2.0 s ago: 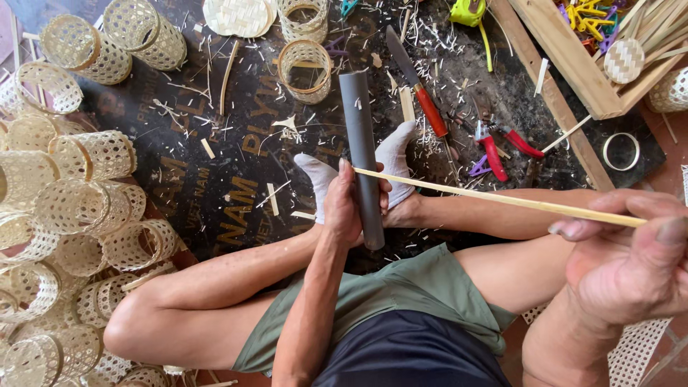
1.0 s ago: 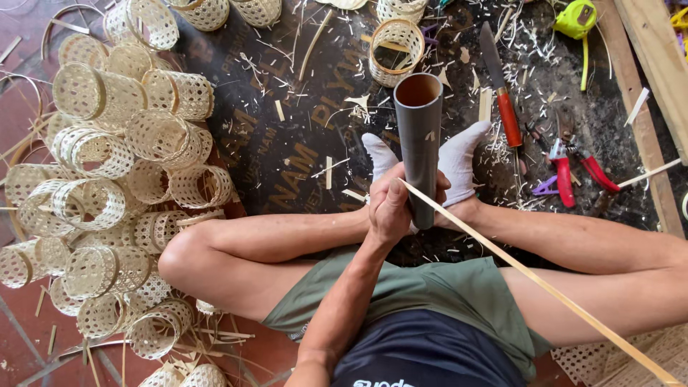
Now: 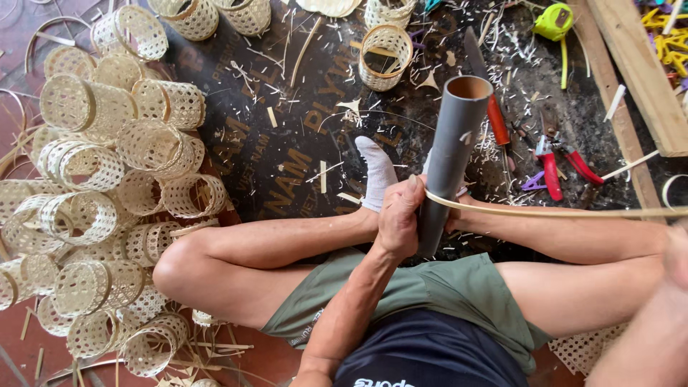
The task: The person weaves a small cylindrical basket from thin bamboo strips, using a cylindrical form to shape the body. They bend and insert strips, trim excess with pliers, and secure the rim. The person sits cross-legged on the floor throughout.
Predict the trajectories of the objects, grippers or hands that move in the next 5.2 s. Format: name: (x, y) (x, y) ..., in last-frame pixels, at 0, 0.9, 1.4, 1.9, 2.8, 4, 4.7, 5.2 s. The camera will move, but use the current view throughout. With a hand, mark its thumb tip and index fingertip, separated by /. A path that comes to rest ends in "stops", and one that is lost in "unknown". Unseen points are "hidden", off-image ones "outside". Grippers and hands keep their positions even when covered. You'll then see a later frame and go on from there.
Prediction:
gray plastic pipe: (447, 167) (465, 114) (423, 117) (455, 167) (430, 153) (255, 109) (364, 212) (325, 191)
long thin bamboo strip: (559, 212) (454, 108) (497, 125) (431, 132) (412, 155) (239, 137) (363, 220) (331, 187)
left hand: (412, 177)/(447, 190) (453, 128)/(456, 146) (388, 114)/(430, 133) (429, 172)/(425, 167) (395, 156)/(405, 138) (231, 140)/(253, 144) (371, 197)/(412, 226) (304, 175)/(312, 206)
right hand: outside/(678, 207) (481, 28)/(492, 63) (667, 131)/(650, 120) outside/(393, 5) outside (202, 6)/(233, 36) (416, 111)/(397, 129) (310, 139)/(315, 137)

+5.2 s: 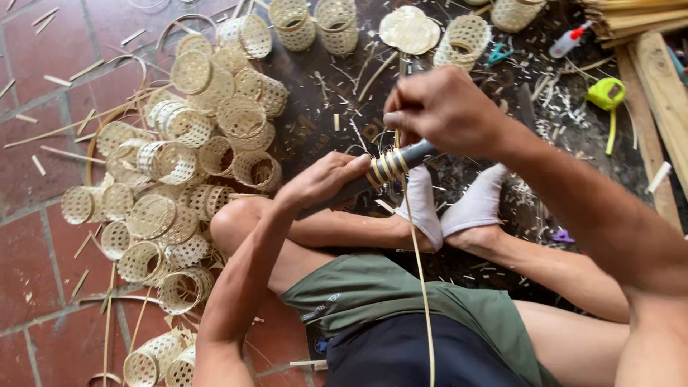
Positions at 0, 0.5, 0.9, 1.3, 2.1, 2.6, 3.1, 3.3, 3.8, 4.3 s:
gray plastic pipe: (378, 174) (378, 214) (441, 245) (451, 268) (438, 189) (366, 197) (361, 180) (360, 130) (373, 149) (373, 149)
long thin bamboo strip: (388, 167) (375, 198) (450, 229) (471, 280) (470, 189) (400, 175) (498, 35) outside (388, 105) (353, 173)
left hand: (366, 155)/(363, 186) (348, 207)/(379, 238) (441, 245)/(453, 274) (476, 269)/(489, 292) (432, 188)/(443, 214) (382, 224)/(353, 192) (365, 204)/(346, 178) (369, 151)/(352, 125) (376, 133)/(380, 136) (350, 171)/(351, 176)
right hand: (387, 119)/(390, 120) (413, 186)/(406, 178) (479, 209)/(488, 193) (500, 276)/(452, 237) (522, 157)/(492, 105) (426, 145)/(423, 134) outside outside (462, 93)/(460, 89) (398, 170)/(397, 165)

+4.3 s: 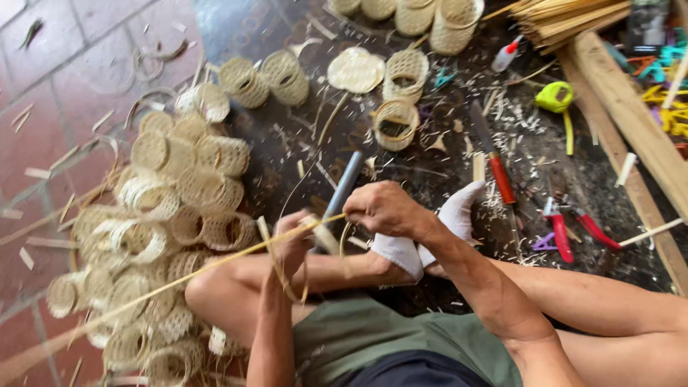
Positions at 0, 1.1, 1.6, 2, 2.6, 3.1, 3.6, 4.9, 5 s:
long thin bamboo strip: (312, 226) (291, 232) (304, 202) (317, 218) (309, 206) (291, 228) (281, 208) (306, 244) (306, 246)
red-handled pliers: (564, 218) (564, 218) (564, 218) (564, 218) (574, 217) (418, 256) (494, 202) (553, 208) (553, 208)
left hand: (312, 222)/(316, 225) (151, 269)/(165, 251) (390, 220)/(393, 212) (391, 256)/(391, 248) (388, 224)/(389, 212) (367, 245)/(367, 233) (334, 233)/(334, 222) (304, 229)/(308, 236) (306, 231)/(310, 237)
right hand: (353, 219)/(350, 214) outside (387, 197)/(381, 198) (403, 210)/(400, 219) (561, 233)/(586, 218) (419, 275)/(406, 236) (494, 220)/(498, 194) (448, 223)/(441, 217) (435, 223)/(429, 216)

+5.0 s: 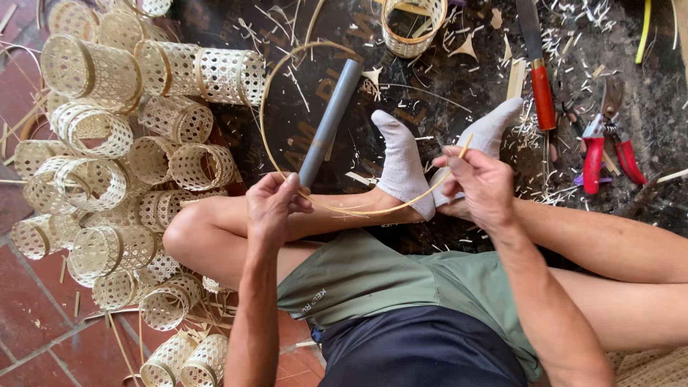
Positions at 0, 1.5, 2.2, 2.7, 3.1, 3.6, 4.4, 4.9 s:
long thin bamboo strip: (296, 191) (331, 183) (337, 205) (352, 166) (340, 170) (364, 188) (309, 180) (337, 199)
red-handled pliers: (604, 138) (604, 138) (604, 138) (610, 144) (480, 186) (536, 151) (587, 146) (587, 146)
small woven bamboo cylinder: (413, 24) (413, 24) (413, 24) (413, 24) (413, 24) (413, 24) (410, 4) (429, 94)
left hand: (294, 173)/(299, 179) (376, 193)/(378, 178) (377, 199)/(383, 191) (364, 164)/(369, 150) (349, 168)/(345, 157) (372, 184)/(367, 177) (325, 208)/(314, 194) (348, 204)/(349, 190)
right hand: (455, 160)/(447, 150) (494, 51)/(485, 49) (520, 65)/(517, 53) (594, 163)/(632, 136) (471, 199)/(472, 160) (533, 168)/(549, 136) (393, 25)/(399, 29) (466, 61)/(462, 75)

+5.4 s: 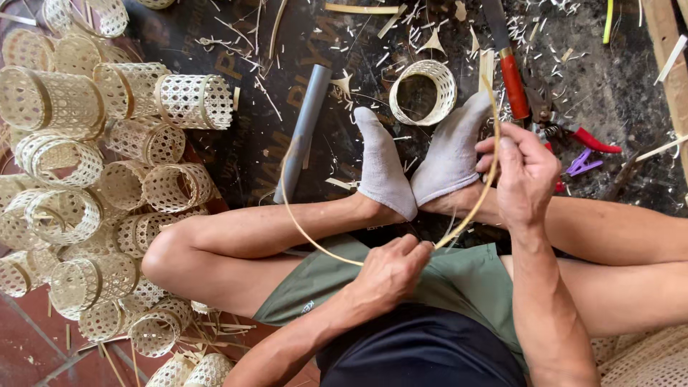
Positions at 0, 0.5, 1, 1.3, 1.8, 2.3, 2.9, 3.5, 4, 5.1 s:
small woven bamboo cylinder: (423, 94) (427, 91) (412, 104) (411, 107) (414, 106) (417, 108) (418, 114) (420, 110) (428, 121) (423, 132)
left hand: (422, 265)/(427, 249) (430, 114)/(414, 77) (411, 142)/(401, 139) (411, 143)/(399, 141) (416, 140)/(412, 139) (418, 147)/(411, 143) (411, 145)/(407, 148) (416, 145)/(415, 133) (420, 138)/(420, 124) (402, 123)/(399, 117)
right hand: (495, 138)/(489, 124) (438, 106)/(468, 66) (437, 127)/(437, 124) (434, 129)/(442, 131) (428, 139)/(441, 132) (437, 138)/(437, 132) (442, 141)/(441, 139) (445, 135)/(440, 122) (461, 133)/(447, 117) (441, 117)/(444, 112)

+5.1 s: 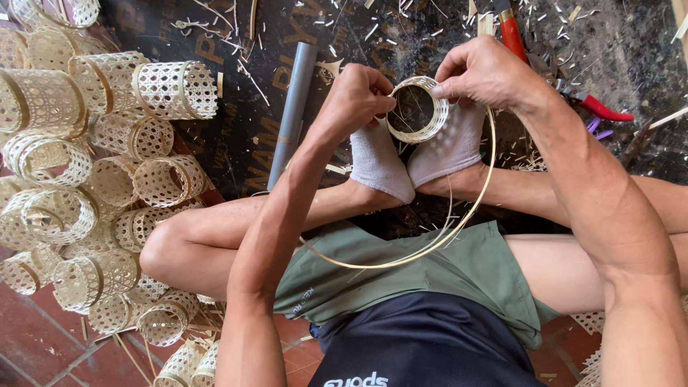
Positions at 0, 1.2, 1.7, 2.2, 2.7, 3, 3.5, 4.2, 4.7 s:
long thin bamboo strip: (392, 264) (396, 253) (399, 259) (587, 164) (591, 132) (578, 139) (558, 155) (532, 126) (518, 107)
left hand: (392, 101)/(390, 94) (289, 182)/(273, 162) (397, 120)/(391, 112) (380, 112)/(378, 104) (388, 115)/(387, 110) (387, 113)/(386, 109) (392, 101)/(386, 101) (388, 110)/(381, 91) (390, 119)/(372, 91)
right hand: (435, 92)/(439, 86) (509, 95)/(508, 88) (434, 114)/(427, 102) (470, 71)/(463, 65) (464, 58)/(458, 53) (451, 53)/(447, 48) (438, 53)/(445, 52) (424, 80)/(428, 68) (404, 69)/(411, 69)

